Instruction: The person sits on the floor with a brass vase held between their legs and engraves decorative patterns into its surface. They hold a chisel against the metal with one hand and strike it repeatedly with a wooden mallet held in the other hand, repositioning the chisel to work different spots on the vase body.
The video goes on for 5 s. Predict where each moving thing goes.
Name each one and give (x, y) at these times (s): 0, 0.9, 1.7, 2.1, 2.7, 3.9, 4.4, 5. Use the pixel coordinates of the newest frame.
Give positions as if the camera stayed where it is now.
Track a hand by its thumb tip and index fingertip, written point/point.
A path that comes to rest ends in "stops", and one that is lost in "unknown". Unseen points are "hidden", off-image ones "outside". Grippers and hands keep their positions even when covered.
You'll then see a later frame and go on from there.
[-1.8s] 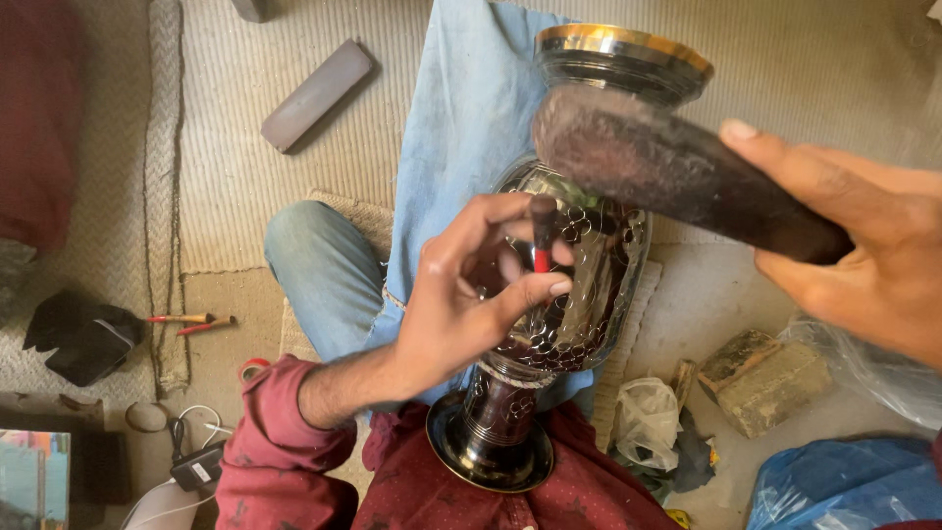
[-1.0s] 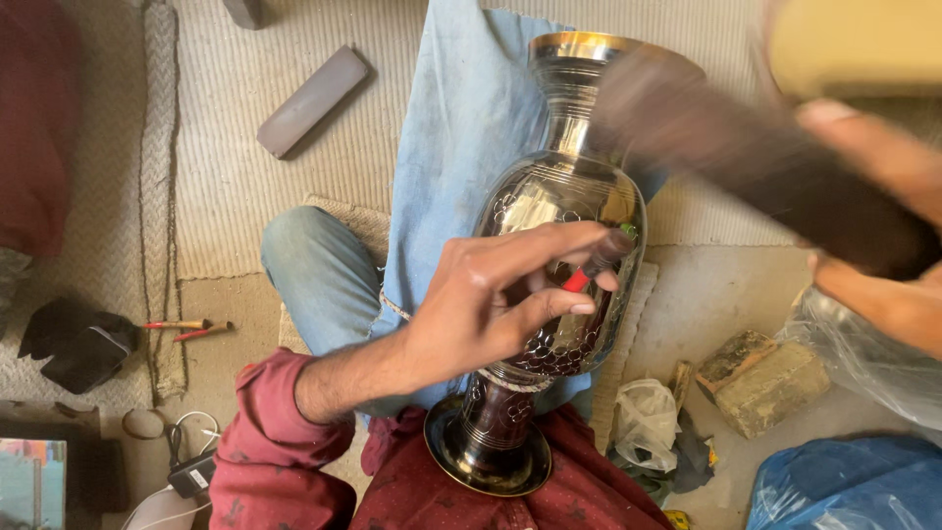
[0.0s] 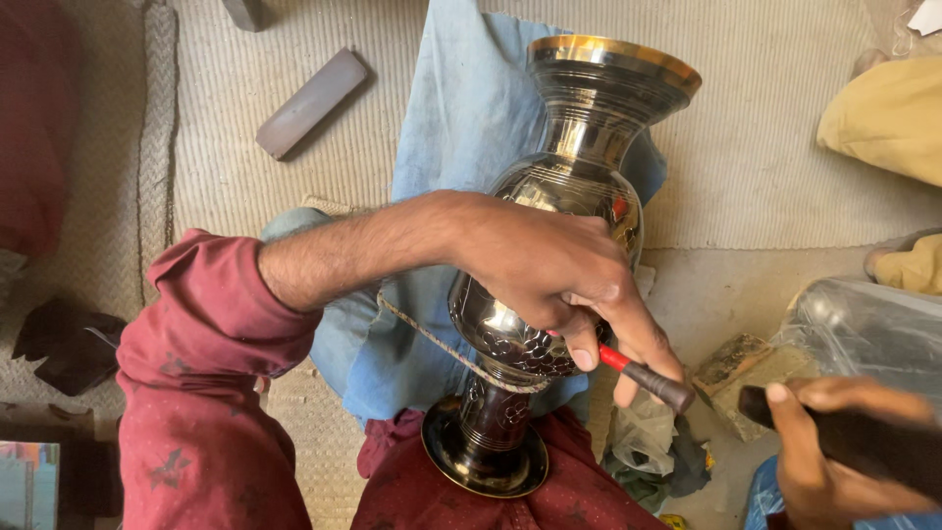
red-banded chisel: (642, 377) (638, 319) (578, 262) (532, 243) (305, 235) (323, 255) (327, 242) (336, 246)
dark wooden mallet: (846, 437) (860, 378) (742, 205) (786, 114) (819, 145) (599, 332) (607, 330) (610, 341)
left hand: (587, 372)/(695, 388) (595, 331)/(669, 296) (569, 301)/(585, 228) (559, 284)/(535, 217) (345, 241)/(302, 212) (320, 261)/(317, 221) (331, 259)/(325, 217) (338, 258)/(335, 221)
right hand: (782, 391)/(830, 404) (799, 356)/(832, 352) (804, 289)/(806, 213) (833, 224)/(871, 121) (751, 226)/(845, 146) (565, 332)/(609, 280) (583, 321)/(613, 278) (599, 307)/(615, 275)

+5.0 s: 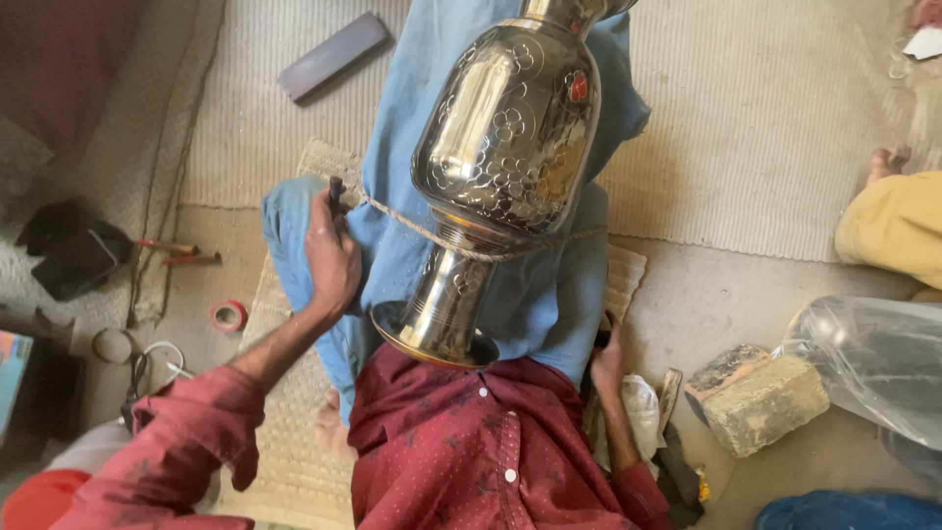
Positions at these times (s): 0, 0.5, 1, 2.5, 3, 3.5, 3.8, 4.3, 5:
engraved brass vase: (503, 144) (502, 143) (508, 147) (502, 150) (501, 144) (505, 140) (505, 122) (505, 126) (498, 153)
red-banded chisel: (336, 194) (318, 215) (406, 253) hidden hidden hidden hidden hidden hidden
dark wooden mallet: (601, 339) hidden hidden hidden hidden hidden hidden hidden (606, 314)
left hand: (336, 206)/(338, 170) (329, 208)/(325, 184) (424, 254)/(428, 230) (381, 308)/(388, 238) (398, 299)/(372, 236) (406, 295)/(375, 230) (403, 272)/(375, 237) (400, 272)/(381, 232) (331, 309)/(330, 290)
right hand: (591, 301)/(610, 271) (459, 376)/(472, 337) (470, 362)/(471, 353) (462, 331)/(509, 276) (455, 324)/(497, 265) (461, 323)/(498, 267) (467, 304)/(495, 251) (467, 305)/(496, 251) (482, 398)/(493, 347)

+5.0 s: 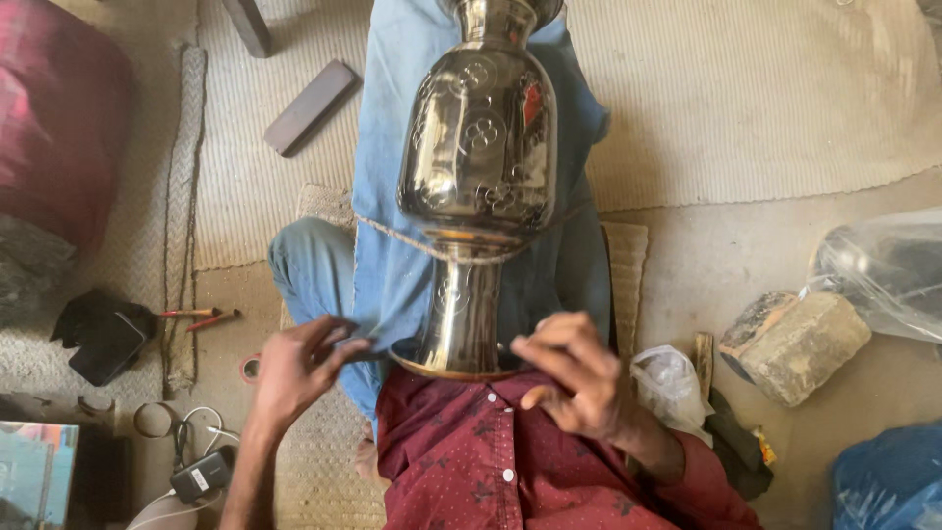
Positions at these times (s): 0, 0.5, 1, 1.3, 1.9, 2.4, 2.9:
engraved brass vase: (477, 155) (474, 171) (467, 175) (467, 175) (474, 171) (483, 157) (483, 157)
red-banded chisel: hidden (367, 311) (354, 283) (366, 277) (397, 345) (417, 258) (540, 192)
left hand: (352, 344)/(348, 325) (396, 306)/(375, 315) (385, 262)/(353, 286) (400, 268)/(375, 289) (431, 329)/(399, 345) (426, 268)/(429, 236) (533, 213)/(558, 171)
right hand: (515, 397)/(514, 344) (489, 406)/(480, 384) (610, 295)/(618, 268) (565, 341)/(568, 323) (463, 430)/(492, 409) (607, 282)/(608, 275) (600, 301)/(618, 259)

